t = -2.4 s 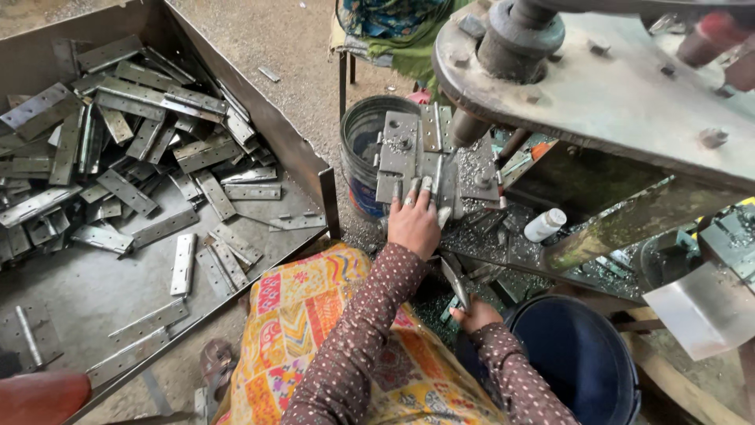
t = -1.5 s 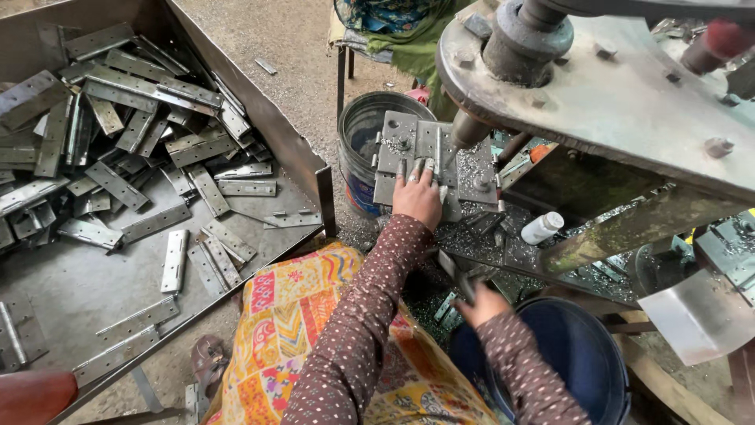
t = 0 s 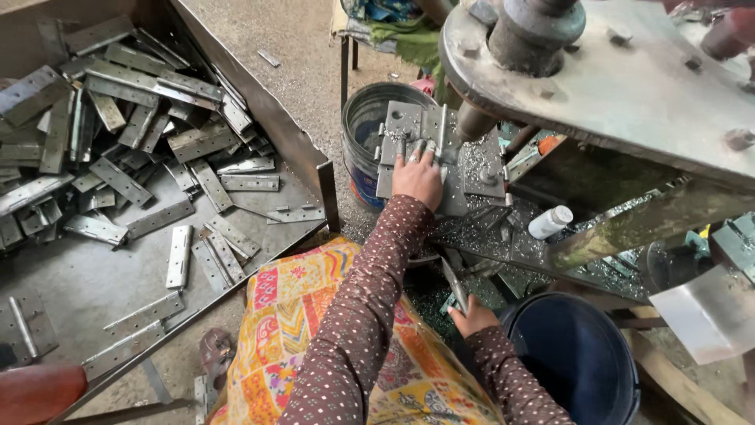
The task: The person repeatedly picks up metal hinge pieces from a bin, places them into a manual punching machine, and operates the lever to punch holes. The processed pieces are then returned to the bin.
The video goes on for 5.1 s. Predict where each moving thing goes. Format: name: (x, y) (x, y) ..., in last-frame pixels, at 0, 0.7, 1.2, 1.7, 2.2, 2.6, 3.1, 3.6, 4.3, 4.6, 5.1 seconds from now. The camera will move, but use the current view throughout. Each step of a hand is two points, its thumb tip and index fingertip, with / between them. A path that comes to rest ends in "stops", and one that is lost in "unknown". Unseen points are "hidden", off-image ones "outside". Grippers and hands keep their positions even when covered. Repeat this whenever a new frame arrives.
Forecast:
metal machine lever handle: (454, 283) (470, 281) (469, 276) (457, 276) (465, 267) (457, 279) (458, 278) (457, 283) (476, 263) stops
steel hinge: (441, 132) (459, 231) (420, 180) (444, 172) (441, 159) (442, 159) (446, 143) (443, 133) (447, 128) stops
steel hinge: (179, 256) (179, 256) (179, 256) (179, 256) (179, 256) (179, 256) (179, 256) (179, 256) (179, 256) (172, 240) (173, 239)
left hand: (434, 177)/(433, 177) (458, 238)/(459, 228) (432, 205)/(416, 187) (448, 198)/(435, 184) (435, 199)/(431, 190) (436, 205)/(432, 197) (444, 193)/(438, 188) (439, 176)/(435, 173) (202, 249)/(182, 238) (192, 264)/(172, 249) (192, 257)/(155, 236)
right hand: (449, 311)/(466, 307) (490, 269)/(514, 257) (488, 273)/(507, 264) (454, 298)/(478, 289) (463, 299)/(485, 292) (454, 310)/(473, 305) (454, 307)/(473, 299) (455, 303)/(479, 292) (474, 287)/(493, 288) stops

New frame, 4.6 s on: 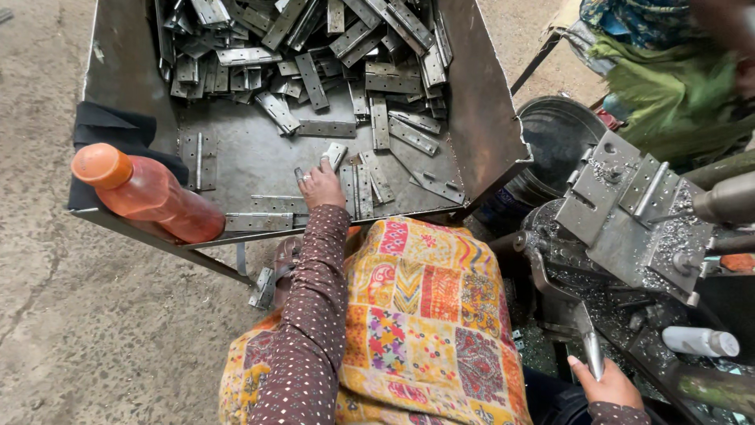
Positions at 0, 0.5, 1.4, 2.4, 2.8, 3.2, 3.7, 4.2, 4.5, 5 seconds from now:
metal machine lever handle: (589, 336) (588, 342) (580, 339) (548, 343) (568, 334) (557, 340) (549, 342) (550, 340) (579, 340) (599, 357)
steel hinge: (332, 159) (334, 159) (554, 172) (648, 245) (642, 228) (646, 235) (660, 221) (672, 201) (655, 218) (696, 307)
left hand: (329, 186)/(322, 165) (333, 181)/(317, 148) (528, 205)/(524, 187) (606, 272)/(601, 259) (608, 257)/(600, 247) (606, 260)/(604, 250) (612, 263)/(609, 253) (617, 237)/(614, 229) (611, 262)/(605, 254) (656, 301)/(652, 296)
right hand: (573, 362)/(589, 376) (572, 363)/(590, 378) (568, 357)/(589, 373) (535, 363)/(553, 370) (554, 362)/(574, 371) (546, 363)/(568, 368) (527, 365)/(550, 369) (530, 358)/(552, 364) (578, 358)/(592, 367) (624, 360)/(647, 362)

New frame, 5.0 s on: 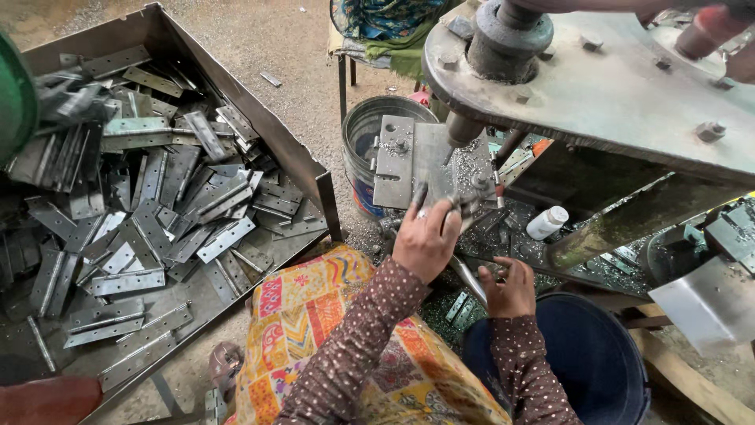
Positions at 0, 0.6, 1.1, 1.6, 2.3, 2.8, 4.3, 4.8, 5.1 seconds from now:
metal machine lever handle: (467, 279) (461, 276) (460, 282) (452, 289) (456, 280) (455, 290) (458, 271) (457, 275) (449, 288)
steel hinge: (462, 208) (420, 187) (433, 178) (428, 184) (427, 186) (432, 168) (429, 149) (428, 147) (426, 143)
left hand: (453, 217)/(450, 215) (426, 217)/(415, 200) (435, 221)/(426, 206) (421, 224)/(416, 208) (424, 224)/(420, 214) (430, 202)/(422, 195) (426, 198)/(424, 189) (425, 185)/(422, 181) (422, 182)/(419, 178)
right hand: (481, 269)/(498, 259) (474, 273)/(488, 271) (453, 310)/(473, 301) (452, 308)/(471, 304) (452, 304)/(479, 293) (453, 315)/(471, 307) (458, 305)/(481, 299) (454, 300)/(480, 295) (446, 307)/(465, 301)

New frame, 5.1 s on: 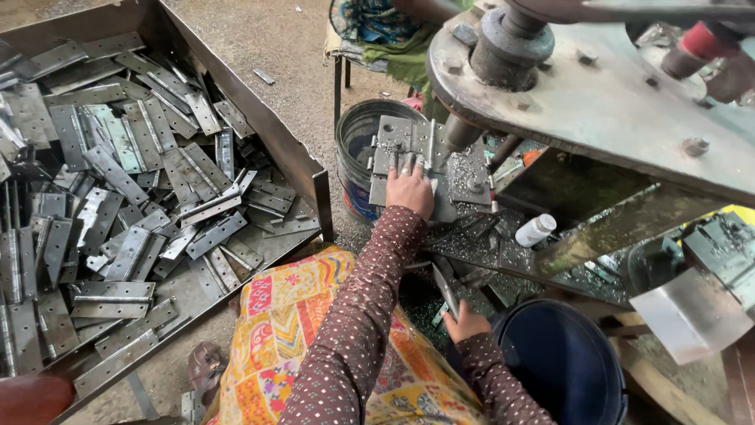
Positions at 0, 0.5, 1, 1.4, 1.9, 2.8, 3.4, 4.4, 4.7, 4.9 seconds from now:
metal machine lever handle: (445, 289) (463, 266) (472, 265) (469, 264) (456, 269) (454, 272) (453, 284) (446, 287) (456, 275) (445, 292)
steel hinge: (133, 254) (133, 254) (133, 254) (149, 251) (227, 220) (433, 187) (434, 188) (433, 157) (431, 150) (430, 145)
left hand: (426, 183)/(423, 180) (310, 211)/(301, 197) (164, 272)/(127, 249) (165, 268)/(152, 259) (243, 219)/(233, 217) (432, 221)/(427, 205) (428, 218)/(425, 205) (429, 203)/(425, 197) (427, 191)/(426, 185) (428, 182)/(424, 182)
right hand: (442, 308)/(460, 303) (464, 296)/(485, 296) (466, 294)/(482, 294) (463, 292)/(484, 293) (455, 294)/(475, 294) (451, 296)/(475, 293) (455, 303)/(469, 301) (440, 315)/(460, 306) (452, 305)/(473, 301) (445, 309)/(465, 307)

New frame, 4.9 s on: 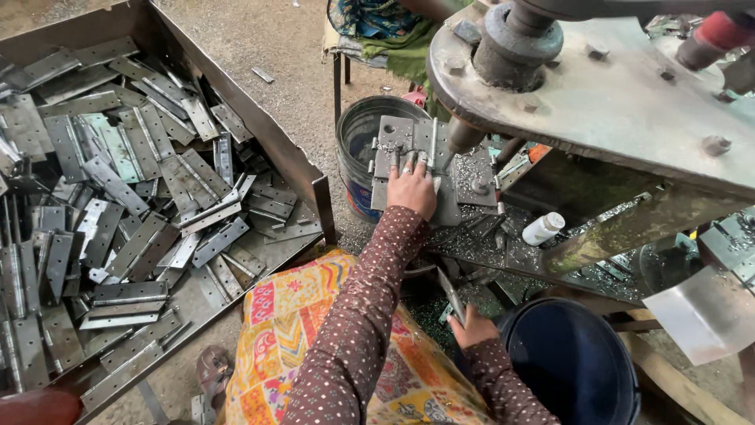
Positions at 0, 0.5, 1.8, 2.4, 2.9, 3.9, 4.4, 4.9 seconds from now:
metal machine lever handle: (449, 294) (459, 270) (459, 279) (451, 280) (459, 272) (453, 290) (451, 288) (471, 278)
steel hinge: (432, 144) (438, 187) (440, 178) (432, 185) (434, 174) (436, 160) (431, 142) (434, 138)
left hand: (431, 183)/(426, 182) (440, 230)/(440, 211) (448, 205)/(435, 192) (431, 221)/(423, 204) (428, 210)/(422, 204) (435, 208)/(430, 204) (440, 188)/(434, 187) (272, 196)/(244, 184)
right hand: (449, 312)/(470, 309) (472, 276)/(485, 279) (463, 298)/(482, 291) (452, 309)/(470, 304) (460, 304)/(480, 297) (449, 319)/(469, 308) (455, 311)/(475, 302) (469, 307)/(487, 309)

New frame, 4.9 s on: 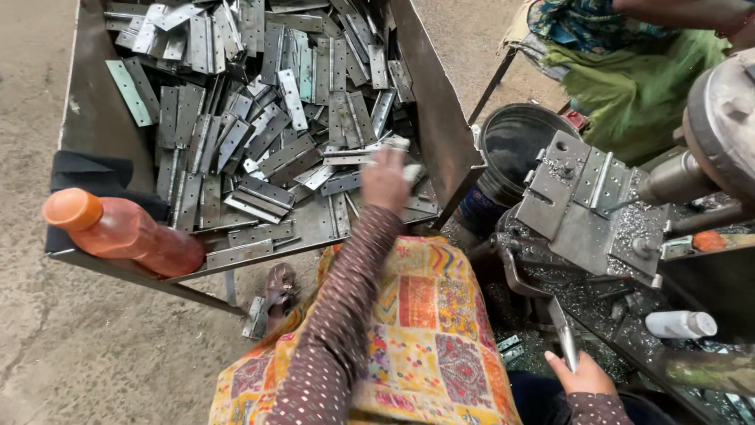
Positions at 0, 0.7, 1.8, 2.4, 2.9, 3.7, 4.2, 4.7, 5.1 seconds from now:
metal machine lever handle: (564, 331) (559, 326) (542, 329) (549, 329) (557, 322) (535, 332) (568, 321) (575, 328) (574, 327)
steel hinge: (350, 156) (351, 182) (598, 227) (597, 210) (604, 202) (616, 181) (604, 225) (638, 242) (580, 216)
left hand: (416, 165)/(398, 143) (371, 194)/(363, 177) (572, 256)/(572, 238) (574, 244)/(566, 235) (574, 244)/(567, 240) (586, 216)/(580, 215) (584, 274)/(583, 263) (637, 265)/(634, 255) (571, 244)/(565, 215)
right hand: (548, 357)/(565, 369) (545, 349)/(564, 359) (534, 356)/(555, 360) (537, 351)/(559, 358) (541, 348)/(566, 358) (529, 353)/(547, 362) (586, 335)/(598, 342) (596, 336)/(602, 344) (594, 340)/(600, 344)

